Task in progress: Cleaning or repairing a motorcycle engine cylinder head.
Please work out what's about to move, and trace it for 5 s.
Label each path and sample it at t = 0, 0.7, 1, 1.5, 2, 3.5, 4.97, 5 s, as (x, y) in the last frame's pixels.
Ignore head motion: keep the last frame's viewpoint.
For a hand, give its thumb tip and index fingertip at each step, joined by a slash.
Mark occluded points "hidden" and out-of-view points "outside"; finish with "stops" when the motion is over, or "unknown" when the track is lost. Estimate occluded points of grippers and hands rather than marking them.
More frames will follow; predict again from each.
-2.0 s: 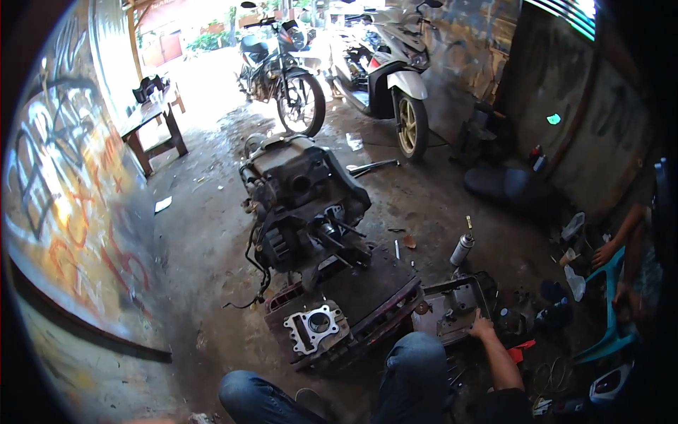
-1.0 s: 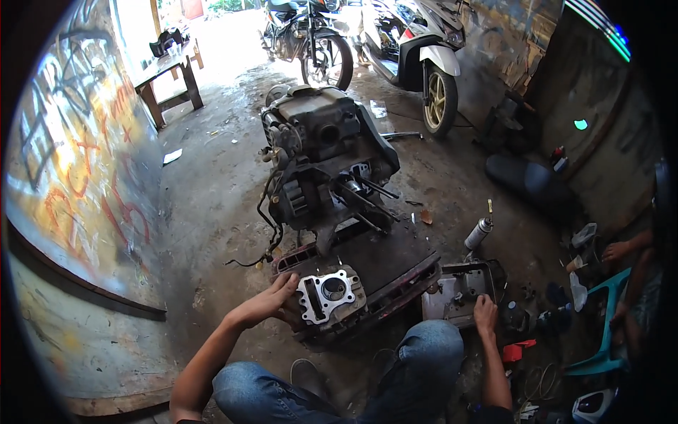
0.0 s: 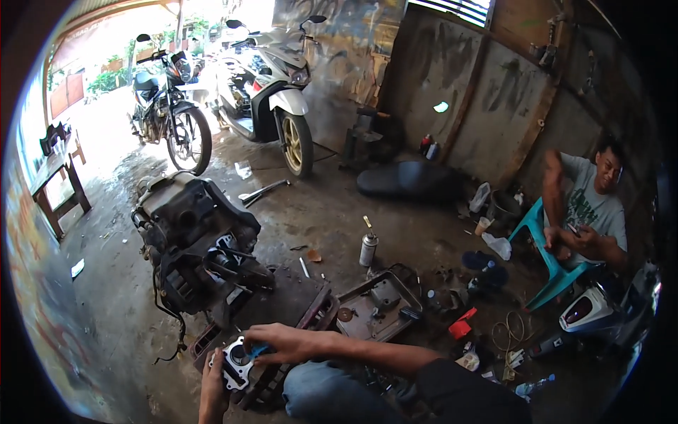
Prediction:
metal engine cylinder head: (237, 360) (231, 358) (231, 354) (238, 343) (240, 343) (246, 337) stops
small blue scraper: (257, 351) (270, 349) (267, 353) (270, 353) (273, 353) hidden (286, 338) (286, 339)
left hand: (214, 352)/(226, 349) (227, 343)/(222, 333) (229, 340)/(222, 331) (240, 333)/(228, 328) (240, 330)/(229, 327) (244, 322)/(232, 325) stops
right hand: (255, 364)/(245, 347) (268, 353)/(254, 347) (275, 359)/(257, 352) (283, 356)/(265, 351) (283, 354)/(264, 347) (288, 348)/(272, 343) (273, 346)/(272, 340) (273, 346)/(272, 339)

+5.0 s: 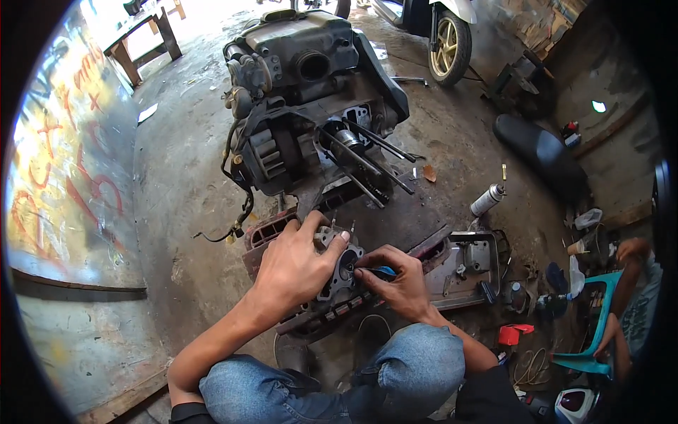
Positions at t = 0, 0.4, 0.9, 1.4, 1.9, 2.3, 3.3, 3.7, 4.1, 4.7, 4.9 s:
small blue scraper: (378, 271) (376, 269) (375, 268) (380, 266) (380, 260) (378, 259) (373, 254) (371, 251) (365, 254) hidden hidden
right hand: (358, 274)/(360, 264) (353, 270)/(364, 267) (353, 269)/(365, 266) (354, 266)/(366, 261) (356, 258)/(367, 256) (353, 259)/(363, 256) (377, 244)/(378, 233) (358, 254)/(360, 240) (347, 257)/(347, 245) stops

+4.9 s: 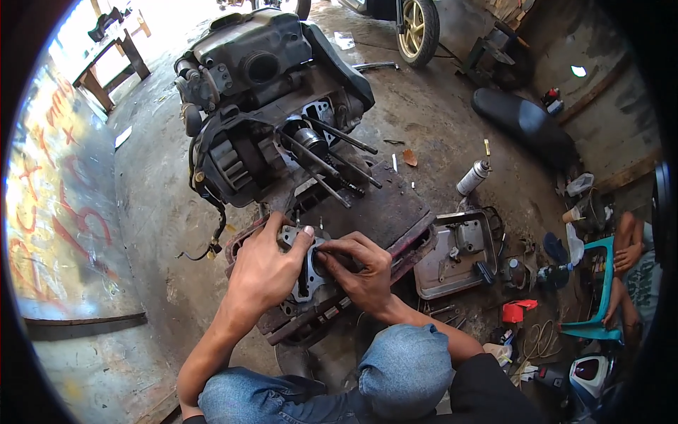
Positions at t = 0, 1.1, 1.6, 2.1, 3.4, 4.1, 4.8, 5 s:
metal engine cylinder head: (310, 265) (310, 266) (310, 265) (284, 267) (277, 263) (273, 269) (279, 268) (283, 272)
left hand: (306, 230)/(287, 231) (307, 231)/(288, 234) (306, 231)/(288, 233) (262, 239)/(264, 237) (256, 269)/(253, 248) (253, 270)/(245, 273) (256, 284)/(249, 277) (266, 292)/(252, 279)
right hand: (321, 260)/(321, 247) (329, 270)/(319, 253) (325, 274)/(317, 256) (341, 265)/(336, 243) (301, 300)/(298, 277) (309, 296)/(309, 270) (296, 306)/(286, 282) (306, 310)/(299, 286)

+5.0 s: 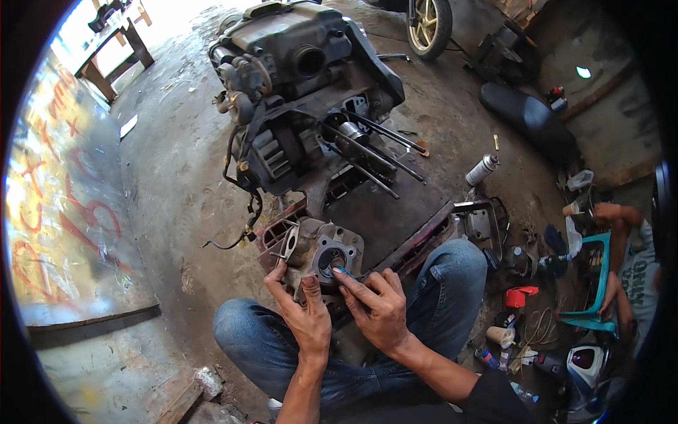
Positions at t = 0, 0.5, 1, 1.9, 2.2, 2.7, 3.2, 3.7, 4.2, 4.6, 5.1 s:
metal engine cylinder head: (323, 257) (326, 259) (327, 256) (334, 255) (337, 256) (332, 257) (332, 259) (327, 258) (331, 258) (325, 255) (322, 259)
left hand: (311, 276)/(288, 264) (317, 278)/(290, 266) (318, 273)/(291, 261) (328, 272)/(296, 260) (329, 275)/(296, 261) (320, 274)/(291, 263) (316, 278)/(290, 267) (316, 272)/(288, 262) (331, 275)/(300, 265) (326, 273)/(294, 262) (308, 277)/(286, 266)

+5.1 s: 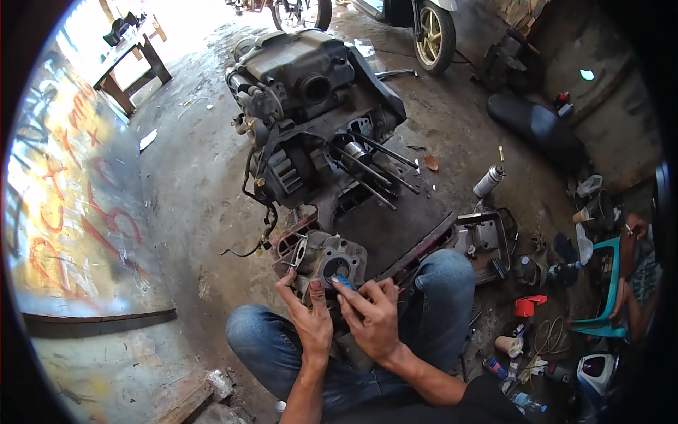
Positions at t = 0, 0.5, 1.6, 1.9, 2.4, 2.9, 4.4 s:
small blue scraper: (343, 281) (342, 283) (349, 270) (350, 264) hidden hidden (380, 288)
left hand: (315, 281)/(297, 272) (319, 283)/(297, 275) (305, 272)/(289, 265) (307, 273)/(291, 266) (307, 271)/(291, 265) (312, 264)/(293, 261) (325, 285)/(297, 271)
right hand: (345, 295)/(340, 277) (341, 299)/(340, 279) (331, 269)/(334, 257) (325, 259)/(333, 254) (327, 263)/(337, 260) (370, 256)/(374, 254) (364, 274)/(372, 275)

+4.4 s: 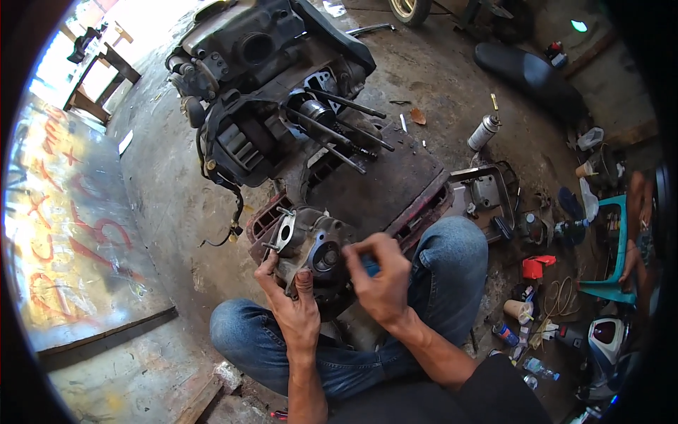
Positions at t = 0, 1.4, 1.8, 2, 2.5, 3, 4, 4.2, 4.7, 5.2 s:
small blue scraper: (368, 265) (341, 287) (348, 290) (341, 290) hidden hidden (353, 297) (353, 297) (352, 296) hidden
right hand: (348, 251)/(357, 251) (328, 290)/(325, 267) (328, 289)/(326, 271) (327, 289)/(324, 271) (328, 287)/(324, 269) (329, 286)/(323, 269) (331, 292)/(329, 275) stops

